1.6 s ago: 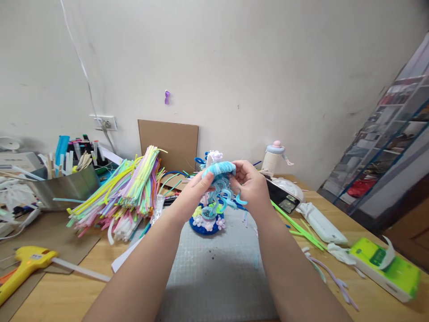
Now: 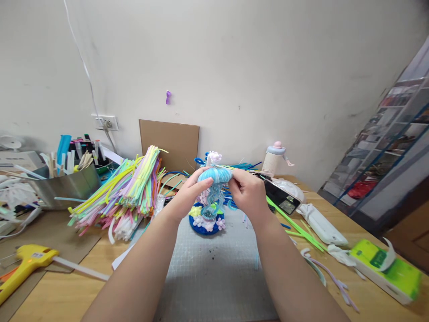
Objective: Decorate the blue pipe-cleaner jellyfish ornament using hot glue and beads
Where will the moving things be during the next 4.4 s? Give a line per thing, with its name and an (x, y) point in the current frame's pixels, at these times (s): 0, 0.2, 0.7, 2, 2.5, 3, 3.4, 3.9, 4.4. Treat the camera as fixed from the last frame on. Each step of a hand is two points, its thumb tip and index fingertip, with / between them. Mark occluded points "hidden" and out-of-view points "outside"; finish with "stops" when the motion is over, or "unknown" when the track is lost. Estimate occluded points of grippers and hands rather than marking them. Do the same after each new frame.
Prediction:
left hand: (212, 179)/(217, 167) (211, 181)/(215, 167) (211, 193)/(213, 166) (225, 201)/(217, 176) (222, 198)/(215, 176) (223, 198)/(217, 178) (223, 198)/(216, 178) (217, 198)/(214, 169) (162, 156)/(176, 161)
right hand: (230, 178)/(228, 186) (227, 180)/(227, 183) (223, 190)/(218, 169) (223, 196)/(218, 168) (232, 180)/(224, 173) (230, 187)/(220, 172) (225, 191)/(213, 171) (229, 190)/(220, 168) (273, 159)/(258, 157)

